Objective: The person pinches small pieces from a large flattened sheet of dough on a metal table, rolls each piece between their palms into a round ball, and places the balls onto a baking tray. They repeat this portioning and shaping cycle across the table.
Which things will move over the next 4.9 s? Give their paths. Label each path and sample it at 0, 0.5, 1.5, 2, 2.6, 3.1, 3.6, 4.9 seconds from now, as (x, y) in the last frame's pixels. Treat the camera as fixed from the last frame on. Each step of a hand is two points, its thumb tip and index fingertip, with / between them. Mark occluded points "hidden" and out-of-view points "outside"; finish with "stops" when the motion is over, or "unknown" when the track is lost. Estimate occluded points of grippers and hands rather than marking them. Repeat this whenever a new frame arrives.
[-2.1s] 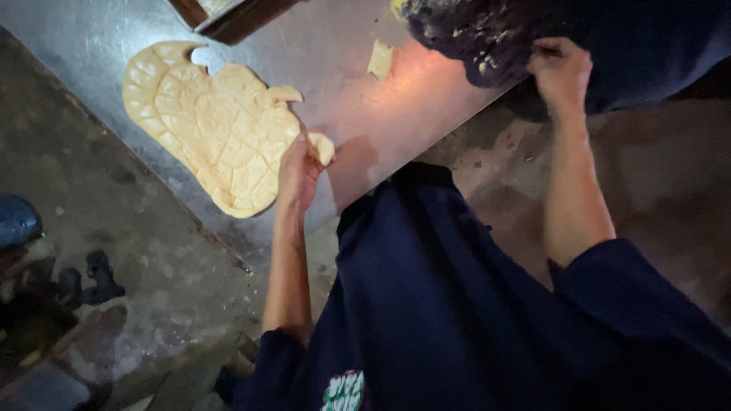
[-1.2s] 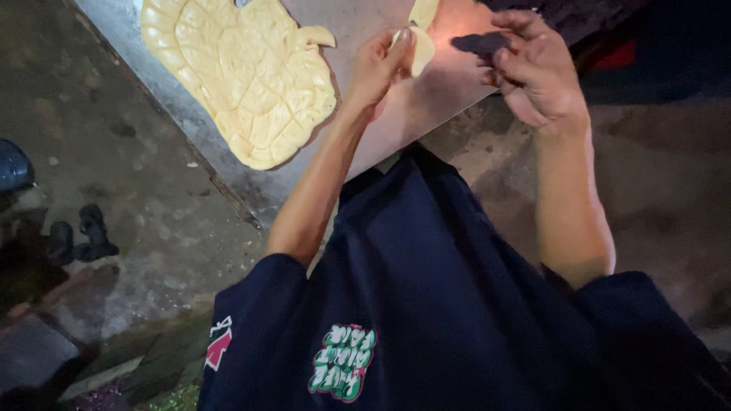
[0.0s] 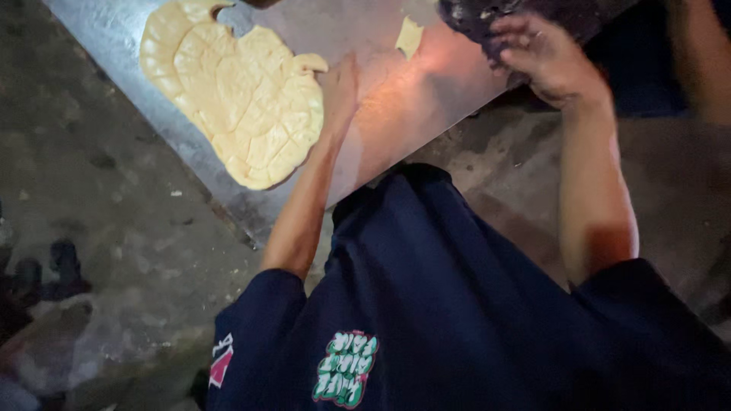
pale dough piece (bun): (342, 109) (335, 115) (358, 87) (387, 101) (389, 100) (380, 96) (425, 82) (414, 88)
pale dough piece: (409, 37) (409, 37) (409, 37) (409, 37) (409, 37) (409, 37) (409, 37) (287, 176)
lump of dark purple filling: hidden hidden (351, 84) (389, 104) hidden hidden hidden hidden
left hand: (351, 55)/(360, 69) (332, 106)/(337, 110) (353, 90)/(343, 47) (386, 107)/(387, 99) (379, 97)/(377, 94) (384, 104)/(360, 58) (391, 44)/(387, 17) (292, 183)/(284, 169)
right hand: (506, 55)/(499, 38) (498, 70)/(497, 53) (371, 106)/(358, 74) (387, 96)/(381, 86) (386, 102)/(385, 91) (389, 95)/(382, 84) (426, 75)/(430, 78) (422, 81)/(423, 75)

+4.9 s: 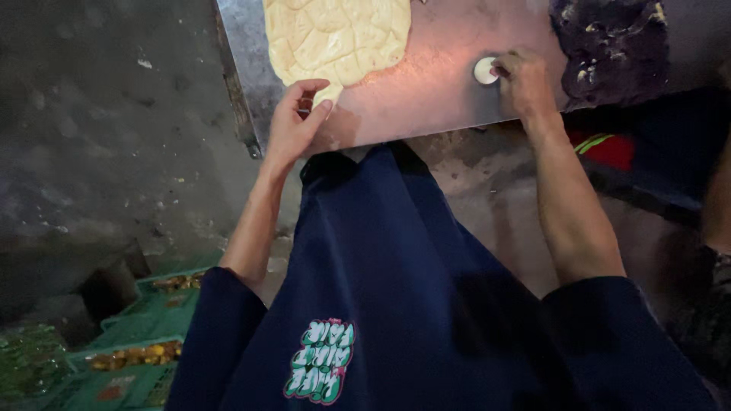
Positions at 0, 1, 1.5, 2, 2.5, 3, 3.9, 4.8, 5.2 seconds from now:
pale dough piece (bun): (487, 71) outside outside outside outside outside outside outside (422, 32)
pale dough piece: (327, 95) (333, 109) (370, 89) (401, 48) (436, 1) stops
left hand: (329, 105)/(325, 86) (317, 102)/(333, 92) (367, 88)/(375, 77) (423, 48)/(428, 31) outside outside outside outside (282, 27)/(283, 18)
right hand: (494, 68)/(498, 63) (496, 51)/(493, 30) unknown

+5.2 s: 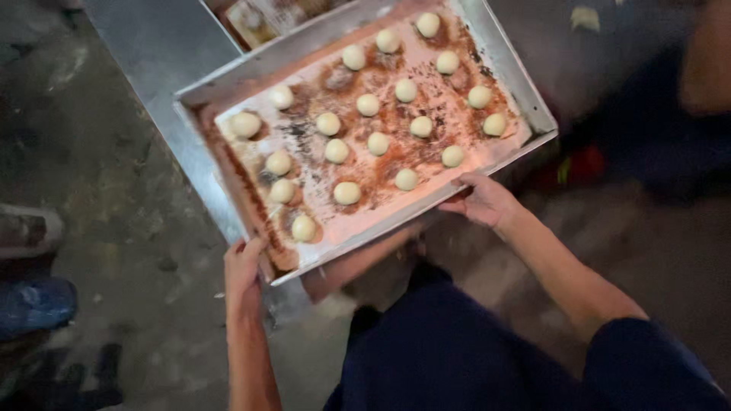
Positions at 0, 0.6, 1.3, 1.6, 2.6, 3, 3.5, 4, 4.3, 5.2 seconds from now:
pale dough piece (bun): (347, 193) (461, 346) outside outside outside outside outside outside outside outside
metal baking tray with dough balls: (371, 131) (516, 294) outside outside outside outside outside outside outside outside
left hand: (263, 237)/(266, 230) (371, 321)/(372, 310) (657, 330)/(650, 321) outside outside outside outside outside outside outside
right hand: (457, 178)/(448, 175) (560, 410)/(548, 397) outside outside outside outside outside outside outside outside

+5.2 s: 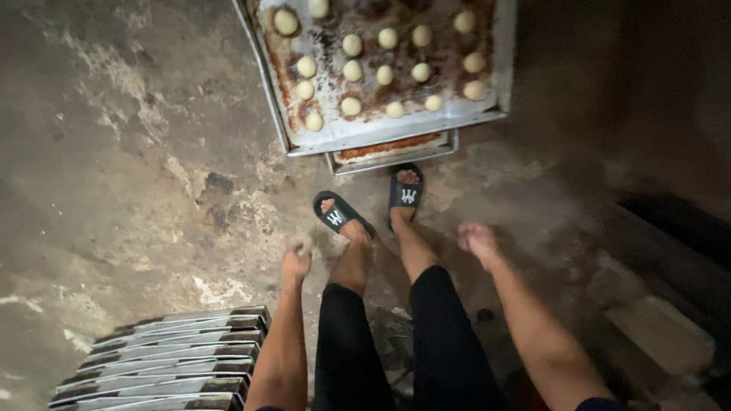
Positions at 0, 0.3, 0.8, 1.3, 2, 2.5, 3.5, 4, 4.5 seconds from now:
left hand: (319, 231)/(305, 223) (320, 258)/(310, 245) (403, 209)/(381, 204) (699, 137)/(659, 132) outside outside outside outside outside
right hand: (455, 217)/(448, 218) (506, 309)/(506, 303) outside/(504, 398) (644, 381)/(624, 368) outside outside outside outside outside

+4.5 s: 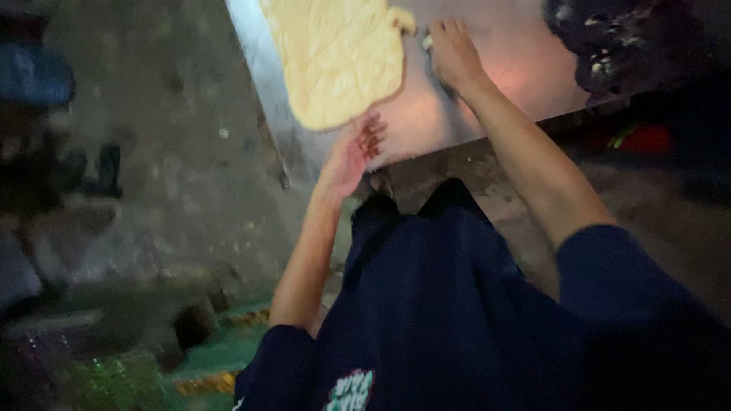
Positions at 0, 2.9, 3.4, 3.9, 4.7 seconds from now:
pale dough piece: (428, 42) (428, 118) (445, 110) (469, 78) (473, 78)
lump of dark purple filling: hidden hidden hidden (647, 96) (471, 92)
left hand: (356, 122)/(375, 113) (425, 104)/(434, 108) (451, 79)/(449, 105) (468, 60)/(474, 66) (463, 86)/(467, 61)

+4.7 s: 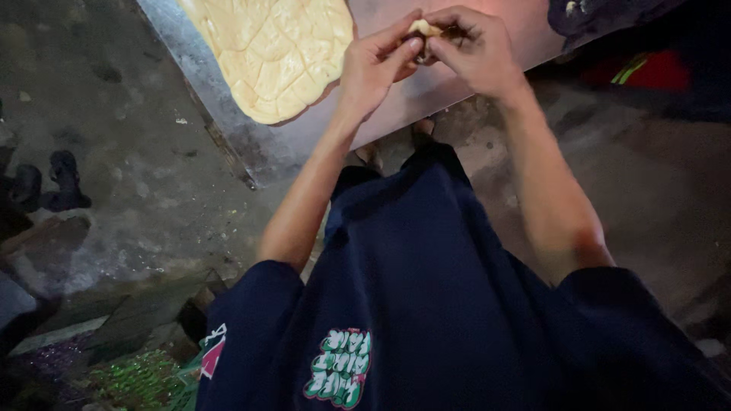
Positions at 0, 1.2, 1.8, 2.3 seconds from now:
pale dough piece: (424, 32) (418, 54) (423, 46) (423, 34)
left hand: (414, 43)/(415, 11) (415, 69)/(416, 50) (419, 45)/(419, 24) (424, 28)/(431, 2)
right hand: (430, 46)/(426, 19) (420, 45)/(421, 33) (425, 44)/(426, 32) (424, 25)/(422, 15)

